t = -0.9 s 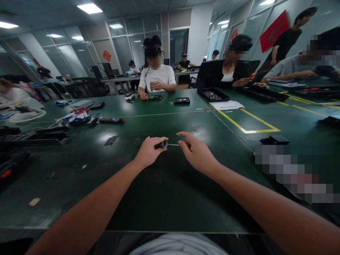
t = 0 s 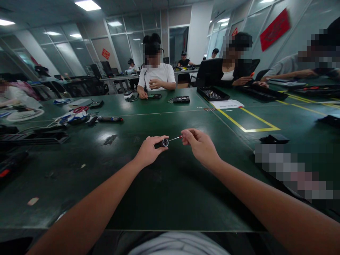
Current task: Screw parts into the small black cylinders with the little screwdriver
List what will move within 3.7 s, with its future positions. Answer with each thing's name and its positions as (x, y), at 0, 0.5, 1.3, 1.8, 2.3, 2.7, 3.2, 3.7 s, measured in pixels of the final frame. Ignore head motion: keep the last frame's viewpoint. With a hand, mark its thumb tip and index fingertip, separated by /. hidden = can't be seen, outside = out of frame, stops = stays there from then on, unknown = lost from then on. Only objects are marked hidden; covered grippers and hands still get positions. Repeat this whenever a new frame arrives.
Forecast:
right hand: (183, 131)/(181, 135) (190, 126)/(188, 132) (186, 133)/(182, 134) (186, 132)/(182, 135) (194, 125)/(191, 132) (191, 126)/(188, 131) (188, 129)/(185, 133) (192, 127)/(189, 131)

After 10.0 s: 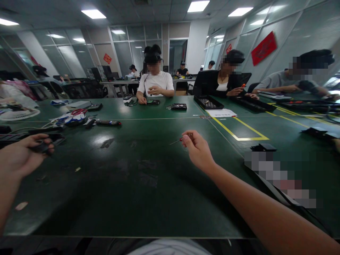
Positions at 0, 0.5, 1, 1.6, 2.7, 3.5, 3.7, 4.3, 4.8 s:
small red-handled screwdriver: (180, 140) (176, 149) (177, 153) (174, 144) (173, 147) stops
small black cylinder with silver rim: hidden (145, 141) (155, 149) stops
right hand: (184, 136)/(181, 137) (177, 142)/(178, 144) (176, 144)/(180, 149) (180, 143)/(178, 140) (179, 143)/(174, 142) (176, 146)/(174, 139) (177, 143)/(172, 146) stops

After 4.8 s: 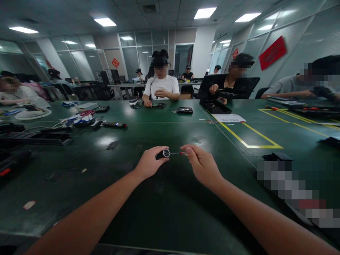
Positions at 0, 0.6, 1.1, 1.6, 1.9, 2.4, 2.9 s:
small red-handled screwdriver: (181, 153) (181, 153) (180, 153) (188, 149) (188, 147) stops
small black cylinder with silver rim: (163, 154) (165, 156) (164, 155) (166, 157) (165, 155) (160, 158) (158, 174)
left hand: (168, 159)/(170, 148) (169, 161)/(172, 150) (168, 161)/(170, 149) (170, 162)/(172, 152) (169, 159)/(170, 148) (169, 163)/(167, 163) (161, 189)/(168, 179)
right hand: (187, 148)/(181, 149) (186, 151)/(181, 146) (185, 150)/(183, 147) (196, 139)/(192, 145) (197, 140)/(193, 143) stops

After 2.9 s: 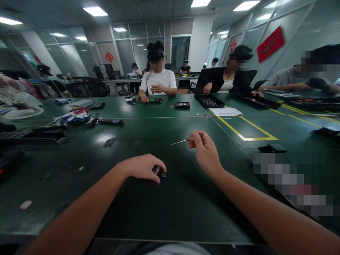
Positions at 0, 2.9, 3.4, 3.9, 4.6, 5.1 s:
small red-handled screwdriver: (186, 140) (183, 144) (183, 145) (182, 146) (181, 148) (180, 145)
small black cylinder with silver rim: hidden hidden hidden (13, 165) (159, 147) (163, 151)
right hand: (194, 133)/(190, 135) (189, 136)/(185, 140) (188, 136)/(185, 141) (185, 138)/(183, 142) (182, 141)/(180, 143) (184, 140)/(182, 140)

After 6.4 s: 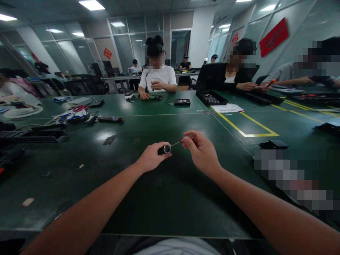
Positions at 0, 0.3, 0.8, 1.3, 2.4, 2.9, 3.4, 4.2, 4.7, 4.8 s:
small red-handled screwdriver: (181, 142) (179, 144) (179, 146) (176, 146) stops
left hand: (171, 155)/(172, 149) (170, 155)/(170, 148) (169, 154)/(169, 146) (168, 153)/(168, 146) stops
right hand: (183, 139)/(182, 136) (181, 143)/(178, 140) (183, 141)/(179, 138) (181, 144)/(175, 143) (177, 149)/(175, 139) (176, 149)/(174, 140) (177, 148)/(176, 139) (177, 151)/(175, 147) stops

